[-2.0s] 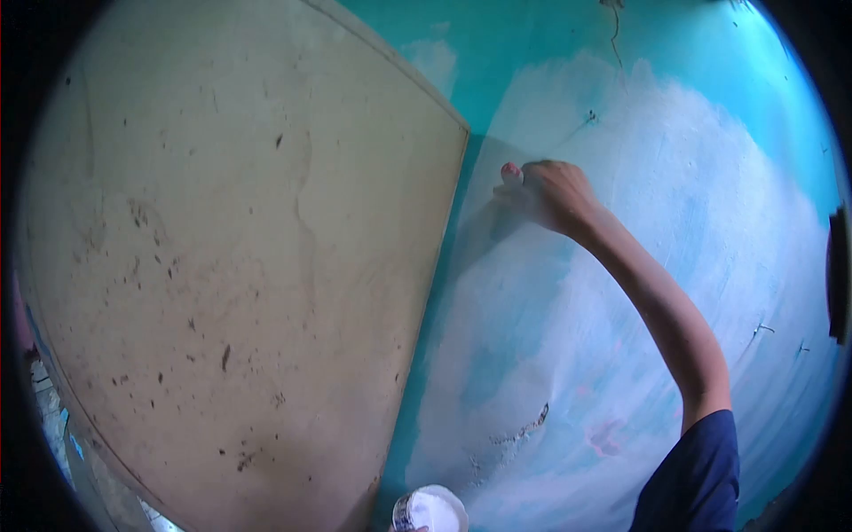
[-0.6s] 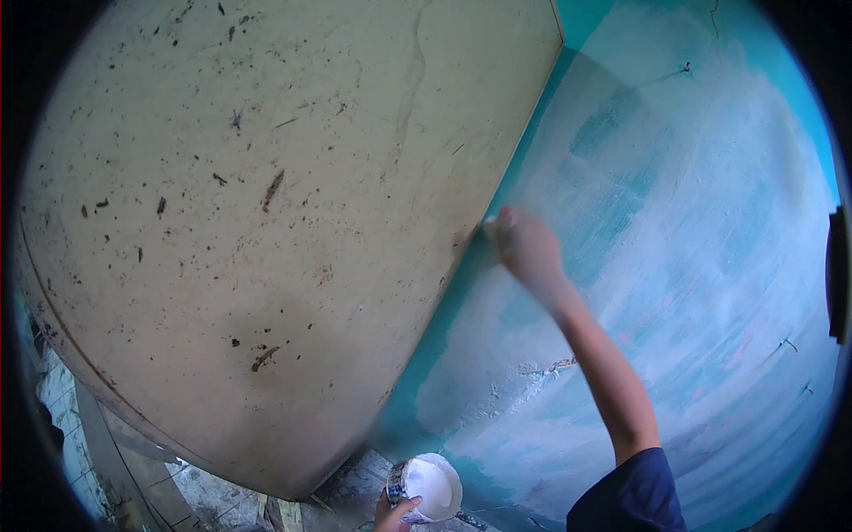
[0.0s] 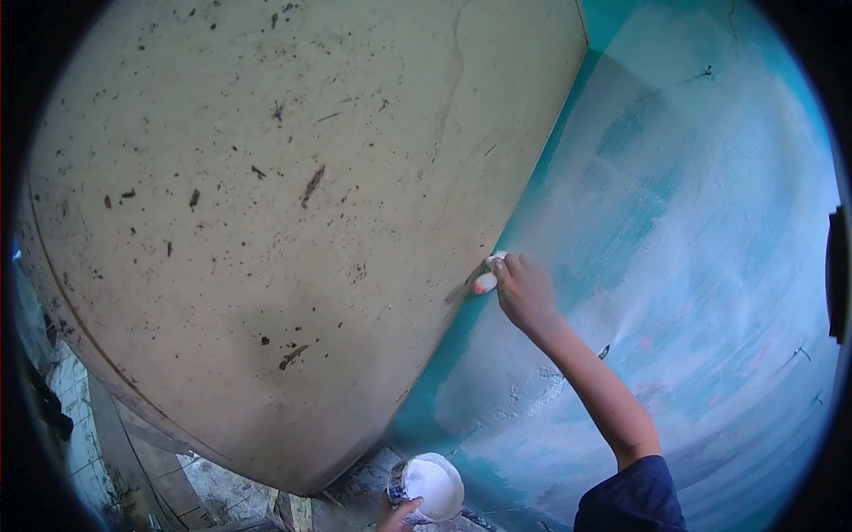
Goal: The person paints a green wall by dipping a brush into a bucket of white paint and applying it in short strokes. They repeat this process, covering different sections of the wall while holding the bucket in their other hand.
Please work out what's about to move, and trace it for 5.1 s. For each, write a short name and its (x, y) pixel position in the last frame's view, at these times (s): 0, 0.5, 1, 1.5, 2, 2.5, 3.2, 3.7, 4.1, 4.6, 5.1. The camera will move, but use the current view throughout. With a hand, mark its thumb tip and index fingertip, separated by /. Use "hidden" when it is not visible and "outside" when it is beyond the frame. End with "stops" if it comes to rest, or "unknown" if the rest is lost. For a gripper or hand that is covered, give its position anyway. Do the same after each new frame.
paintbrush with red-tipped handle: (493, 270) (513, 241) (499, 349) (550, 450) (577, 490) (585, 508) (556, 483) (507, 474) (493, 452) (475, 428) (505, 406)
small bucket of white paint: (426, 488) (428, 491) (427, 484) (477, 462) (536, 490) (555, 515) (491, 496) (429, 464) (409, 471) (397, 480) (389, 477)
left hand: (414, 503)/(418, 493) (412, 520)/(416, 498) (422, 507)/(417, 491) (467, 485)/(454, 456) (536, 517)/(513, 485) outside/(531, 510) (486, 522)/(469, 485) (418, 484)/(409, 454) (398, 489)/(387, 463) (384, 492)/(380, 473) (377, 490)/(375, 471)
right hand: (507, 274)/(505, 261) (524, 251)/(520, 230) (489, 353)/(496, 348) (550, 445)/(551, 445) (575, 490)/(579, 486) (596, 505)/(593, 499) (564, 480)/(564, 478) (511, 469)/(515, 472) (495, 450)/(503, 449) (474, 433)/(479, 417) (500, 415)/(507, 397)

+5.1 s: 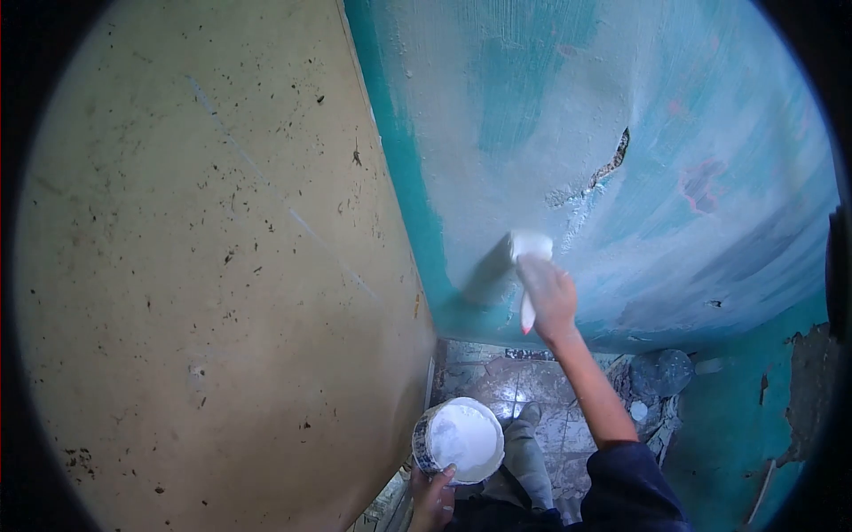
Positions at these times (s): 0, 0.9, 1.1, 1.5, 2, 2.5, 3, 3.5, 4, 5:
paintbrush with red-tipped handle: (530, 273) (535, 278) (577, 233) (586, 236) (709, 27) hidden (594, 87) (533, 156) outside (602, 394)
small bucket of white paint: (458, 442) (458, 430) (459, 425) (462, 423) (469, 423) (473, 419) (465, 430) (465, 432) (457, 435) (540, 407)
left hand: (455, 470)/(440, 441) (440, 449)/(447, 441) (439, 452)/(443, 439) (450, 454)/(452, 432) (449, 448)/(458, 430) (452, 448)/(459, 429) (450, 469)/(455, 442) (446, 462)/(452, 442) (442, 464)/(438, 439) (536, 455)/(503, 402)
right hand: (531, 286)/(525, 262) (541, 287)/(533, 268) (584, 246)/(573, 218) (595, 238)/(585, 212) (713, 64)/(696, 7) unknown

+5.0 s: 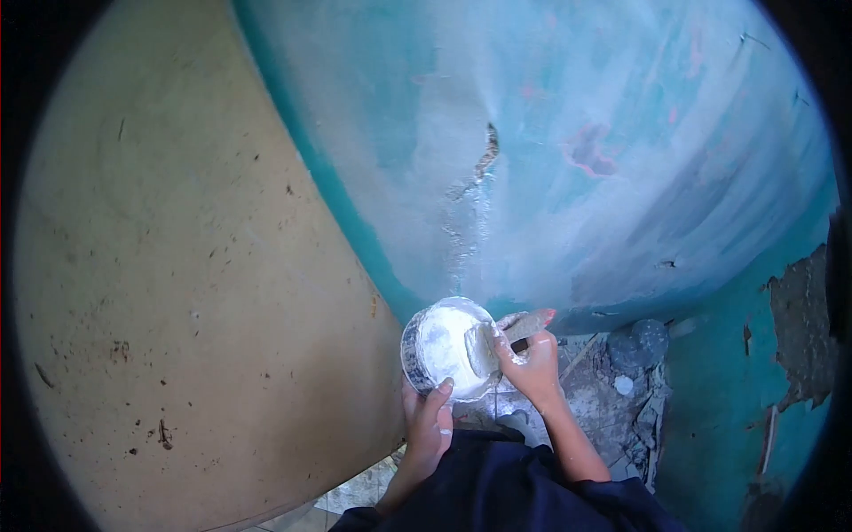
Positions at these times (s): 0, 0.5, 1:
paintbrush with red-tipped handle: (506, 336) (605, 324) (646, 321)
small bucket of white paint: (450, 350) (558, 337) (611, 337)
left hand: (449, 386)/(424, 352) (559, 369)/(529, 339) (617, 364)/(585, 334)
right hand: (500, 338)/(508, 331) (614, 315)/(607, 310) (652, 312)/(646, 309)

